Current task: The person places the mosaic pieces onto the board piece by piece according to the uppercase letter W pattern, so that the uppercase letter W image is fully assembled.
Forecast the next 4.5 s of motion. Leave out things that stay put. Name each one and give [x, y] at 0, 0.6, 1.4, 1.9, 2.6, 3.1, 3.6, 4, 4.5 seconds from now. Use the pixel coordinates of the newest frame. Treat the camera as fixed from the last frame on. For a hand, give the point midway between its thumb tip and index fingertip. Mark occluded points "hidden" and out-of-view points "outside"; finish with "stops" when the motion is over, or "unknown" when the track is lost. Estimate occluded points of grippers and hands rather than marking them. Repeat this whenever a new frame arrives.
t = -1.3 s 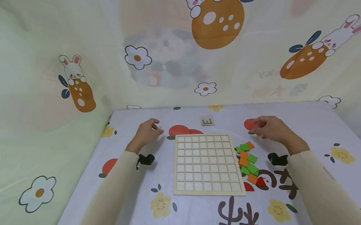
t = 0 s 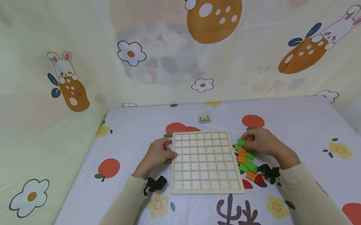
green square tile: [241, 142] [235, 138] [223, 143] [219, 147] stops
right hand: [246, 143] [239, 139] [227, 145] [224, 147] [224, 148] [224, 148] [223, 148] [223, 149] [228, 139]

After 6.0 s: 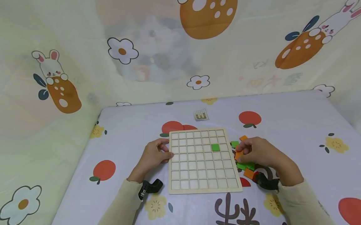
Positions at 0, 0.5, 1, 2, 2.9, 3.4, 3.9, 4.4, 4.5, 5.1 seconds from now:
orange square tile: [239, 156] [239, 156] [238, 156] [239, 155] [232, 151] [230, 153] [228, 153] [225, 151] [224, 151] [218, 153]
right hand: [241, 156] [242, 156] [241, 156] [244, 156] [236, 150] [235, 152] [234, 153] [229, 151] [228, 151] [224, 153]

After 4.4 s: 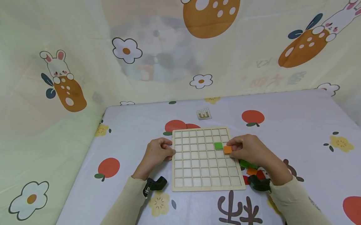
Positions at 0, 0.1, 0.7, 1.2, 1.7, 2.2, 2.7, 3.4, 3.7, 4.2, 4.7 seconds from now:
orange square tile: [228, 150] [227, 149] [221, 152] stops
right hand: [232, 150] [231, 149] [226, 151] [226, 152] [226, 153] [225, 153] [226, 152] [230, 148] [245, 152] [262, 168] [263, 172]

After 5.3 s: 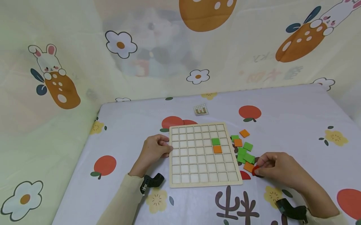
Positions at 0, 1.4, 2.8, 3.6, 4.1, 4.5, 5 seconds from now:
green square tile: [249, 159] hidden [249, 156] [240, 151] [227, 153] [221, 156] [219, 157]
red quarter-circle tile: [255, 170] [250, 163] [251, 169] stops
right hand: [259, 168] [252, 160] [251, 158] [245, 148] [231, 152] [226, 155] [225, 157]

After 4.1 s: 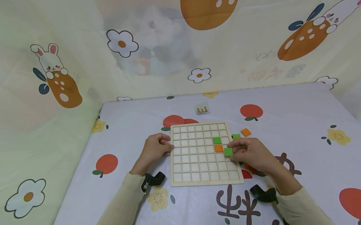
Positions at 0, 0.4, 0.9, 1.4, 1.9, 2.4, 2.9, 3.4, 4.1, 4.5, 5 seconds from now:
green square tile: [228, 152] [223, 155] stops
right hand: [233, 151] [228, 154] [226, 156] [226, 156] [225, 155] [225, 154] [226, 155] [249, 157] [255, 168] [249, 166] [247, 167]

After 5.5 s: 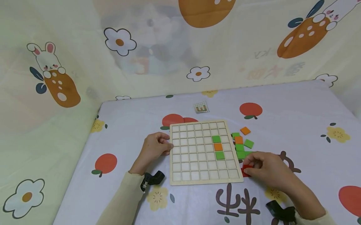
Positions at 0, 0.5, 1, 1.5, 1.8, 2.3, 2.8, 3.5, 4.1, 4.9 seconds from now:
red quarter-circle tile: [246, 168] [237, 163] [227, 163] [222, 164] stops
green square tile: [249, 144] [249, 144] [249, 144] [249, 144] [249, 144] [249, 144] [249, 144] [248, 145] [245, 142] [224, 156]
right hand: [246, 167] [241, 161] [232, 159] [228, 159] [228, 160] [231, 154] [250, 145] [251, 144] [247, 141] [229, 157]

